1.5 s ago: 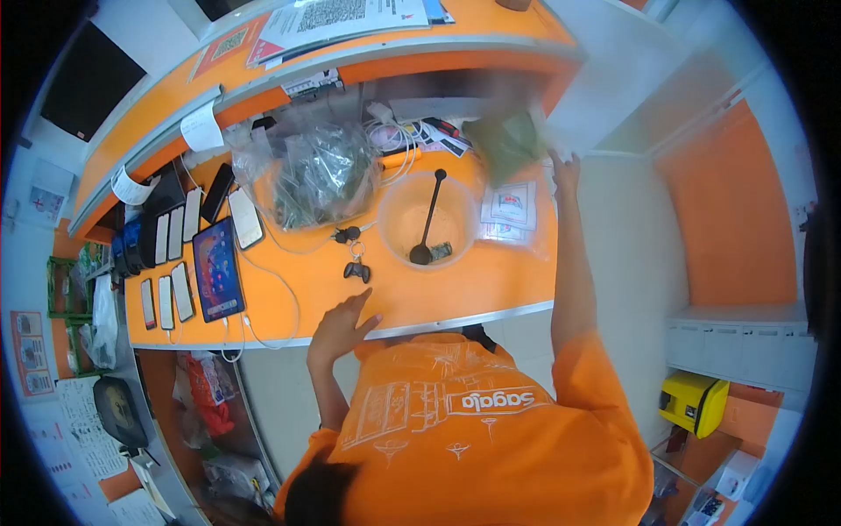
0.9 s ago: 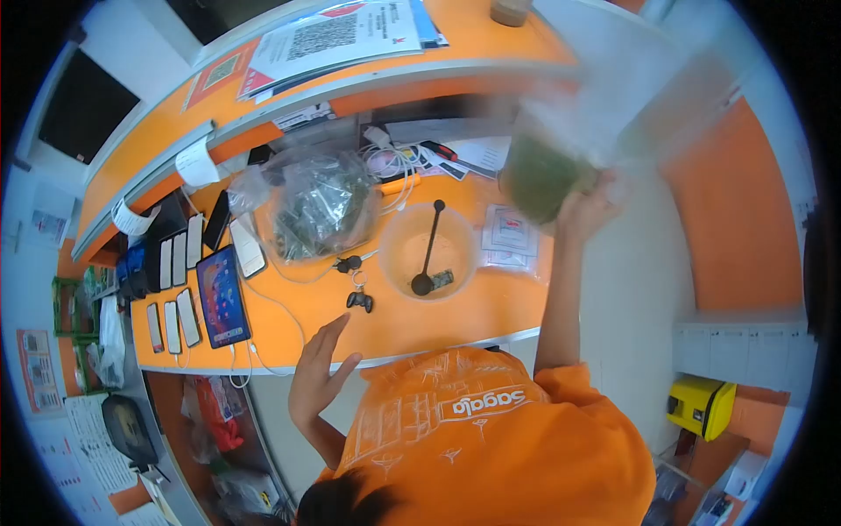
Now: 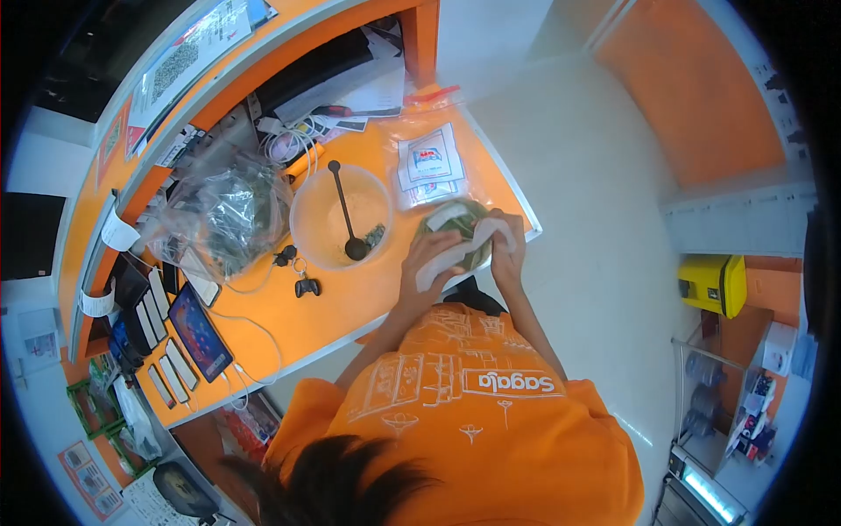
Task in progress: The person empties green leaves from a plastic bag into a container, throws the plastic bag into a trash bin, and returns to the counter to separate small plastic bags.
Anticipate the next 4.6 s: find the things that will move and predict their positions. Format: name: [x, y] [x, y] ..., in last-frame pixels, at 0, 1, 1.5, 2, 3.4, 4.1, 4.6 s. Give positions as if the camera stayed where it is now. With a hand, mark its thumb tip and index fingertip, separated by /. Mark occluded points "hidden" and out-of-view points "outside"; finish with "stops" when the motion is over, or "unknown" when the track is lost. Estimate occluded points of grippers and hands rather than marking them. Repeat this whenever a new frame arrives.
clear plastic bag of green leaves with white label: [456, 233] [458, 280] [467, 284] [465, 282] [472, 254] [472, 264] [469, 266]
left hand: [451, 262]/[458, 245] [457, 332]/[463, 325] [465, 340]/[449, 343] [452, 359]/[449, 352] [499, 284]/[498, 284] [508, 325]/[512, 315] [508, 322]/[508, 313]
right hand: [495, 234]/[493, 226] [473, 311]/[469, 300] [488, 344]/[486, 340] [500, 346]/[503, 335] [531, 210]/[522, 233] stops

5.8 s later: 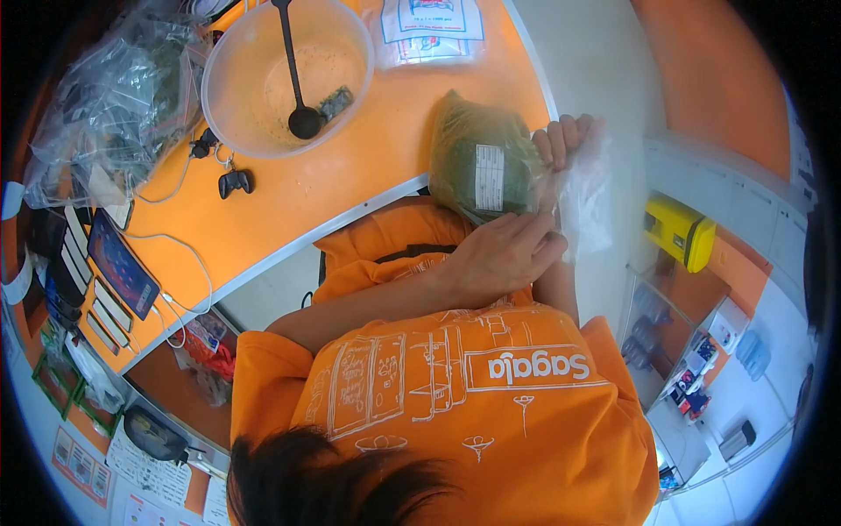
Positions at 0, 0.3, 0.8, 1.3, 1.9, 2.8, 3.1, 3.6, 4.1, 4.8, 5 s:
clear plastic bag of green leaves with white label: [497, 166] [499, 162] [500, 161] [507, 166] [532, 153] [527, 207] [530, 193] [521, 176] [526, 166] [577, 131] [581, 123]
left hand: [535, 260]/[544, 247] [533, 260]/[543, 244] [528, 246]/[526, 237] [513, 264]/[528, 260] [548, 212]/[542, 177] [519, 161]/[518, 157] [518, 163]/[506, 163] [483, 140]/[473, 134] [474, 121]/[460, 121] [551, 109]/[536, 93] [572, 102]/[559, 85]
right hand: [606, 124]/[585, 144] [642, 153]/[626, 132] [605, 221]/[558, 206] [649, 204]/[601, 210] [660, 228]/[611, 239] [545, 202]/[557, 228] [532, 213]/[545, 235] [529, 217]/[543, 230] [538, 212]/[543, 215] [630, 68]/[622, 70] [620, 55]/[613, 44]

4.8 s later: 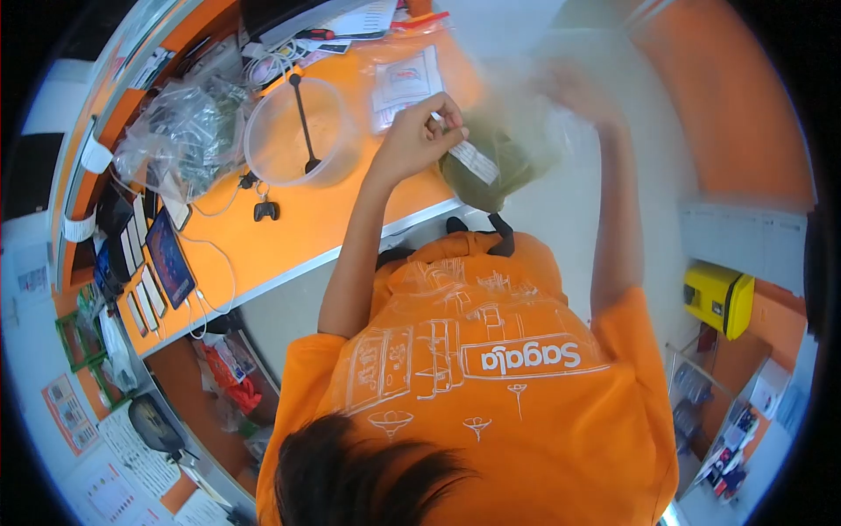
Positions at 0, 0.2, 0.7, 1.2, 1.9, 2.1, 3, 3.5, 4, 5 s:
clear plastic bag of green leaves with white label: [494, 151] [502, 145] [495, 140] [496, 141] [487, 138] [486, 138] [497, 137] [496, 138] [481, 141] [454, 131]
left hand: [465, 137]/[453, 127] [477, 125]/[465, 115] [509, 87]/[489, 63] [509, 84]/[493, 66] [463, 67]/[439, 60] [456, 66]/[449, 65] [467, 68]/[460, 70] [456, 75]/[449, 76] [429, 86]/[425, 76] [430, 90]/[409, 79]
right hand: [522, 79]/[533, 88] [525, 75]/[531, 71] [514, 72]/[518, 73] [515, 71]/[524, 74] [473, 68]/[472, 51] [473, 58]/[472, 42] [531, 96]/[528, 89] [539, 133]/[536, 127] [530, 123]/[526, 119] [454, 136]/[452, 114]

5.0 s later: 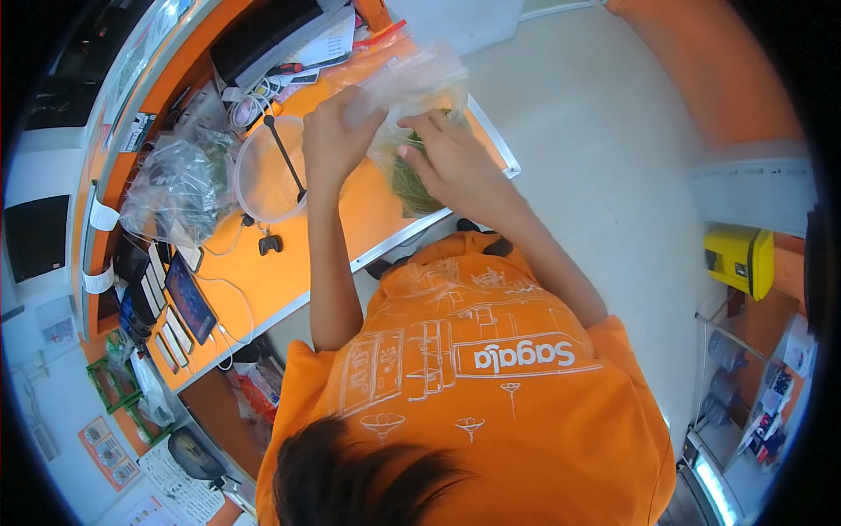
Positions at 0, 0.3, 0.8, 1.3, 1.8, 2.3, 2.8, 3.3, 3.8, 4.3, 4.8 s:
clear plastic bag of green leaves with white label: [414, 145] [437, 139] [432, 137] [430, 142] [433, 142] [431, 143] [420, 151] [416, 148] [417, 148] [398, 138] [404, 149]
left hand: [384, 110]/[364, 103] [390, 116]/[374, 107] [384, 127]/[377, 107] [385, 105]/[375, 112] [401, 91]/[385, 104] [396, 91]/[388, 96] [378, 72]/[367, 71] [374, 78]/[367, 79] [380, 76]/[377, 70] [378, 142]/[337, 99] [350, 152]/[299, 114]
right hand: [409, 151]/[406, 129] [390, 139]/[395, 137] [394, 147]/[397, 147] [395, 156]/[397, 159] [404, 148]/[401, 141] [402, 154]/[404, 153] [392, 185]/[401, 187] [398, 176]/[406, 175] [416, 196]/[413, 196] [394, 198]/[400, 188] [460, 123]/[456, 114]

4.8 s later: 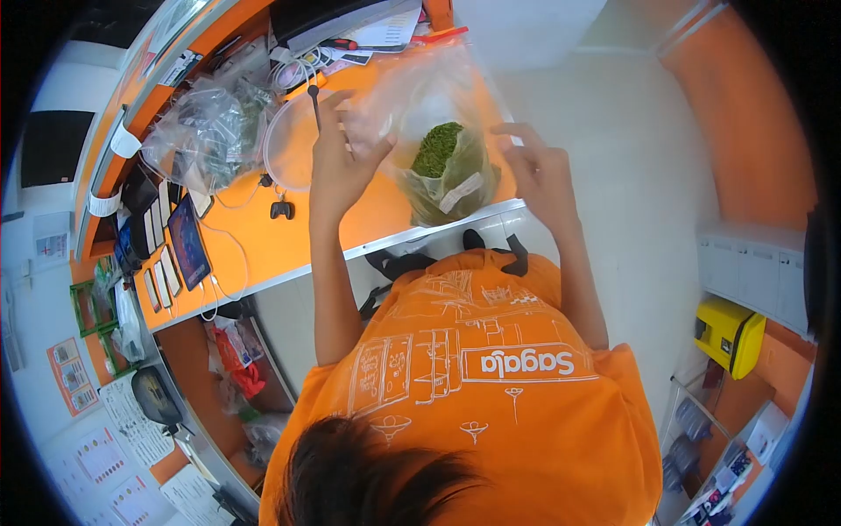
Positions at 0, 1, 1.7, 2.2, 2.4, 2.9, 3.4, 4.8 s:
clear plastic bag of green leaves with white label: [440, 155] [444, 164] [322, 221] [265, 256] [265, 251] [256, 235] [248, 213] [246, 191]
left hand: [389, 145]/[349, 95] [454, 233]/[417, 174] [287, 300]/[278, 262] [242, 289]/[258, 261] [238, 281]/[260, 250] [205, 264]/[239, 230] [195, 221]/[229, 203] [169, 183]/[212, 186]
right hand: [500, 145]/[497, 136] [474, 223]/[465, 149] [358, 263]/[336, 191] [299, 276]/[283, 210] [295, 255]/[300, 220] [264, 302]/[279, 220] [246, 256]/[257, 207] [245, 200]/[236, 206]

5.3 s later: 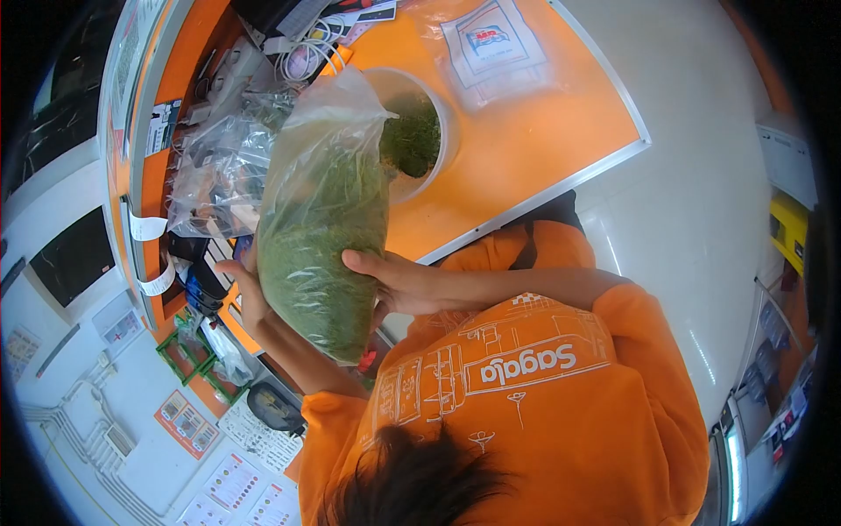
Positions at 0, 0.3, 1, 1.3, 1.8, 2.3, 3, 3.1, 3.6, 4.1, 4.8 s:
clear plastic bag of green leaves with white label: [323, 226] [320, 222] [317, 212] [318, 207] [308, 209] [308, 206] [315, 191] [320, 188] [325, 184] [309, 183] [302, 198]
left hand: [216, 263]/[266, 232] [203, 260]/[262, 227] [223, 252]/[259, 229] [230, 252]/[259, 235] [216, 263]/[245, 237] [226, 271]/[249, 236] [272, 292]/[236, 216] [302, 303]/[235, 213] [308, 265]/[241, 214] [316, 253]/[226, 220] [305, 248]/[240, 245]
right hand: [348, 252]/[316, 263] [341, 240]/[309, 263] [338, 228]/[303, 264] [344, 214]/[299, 267] [331, 222]/[294, 263] [326, 225]/[298, 252] [349, 196]/[296, 233] [357, 190]/[299, 227] [376, 172]/[319, 209] [333, 180]/[304, 216] [321, 215]/[320, 240]

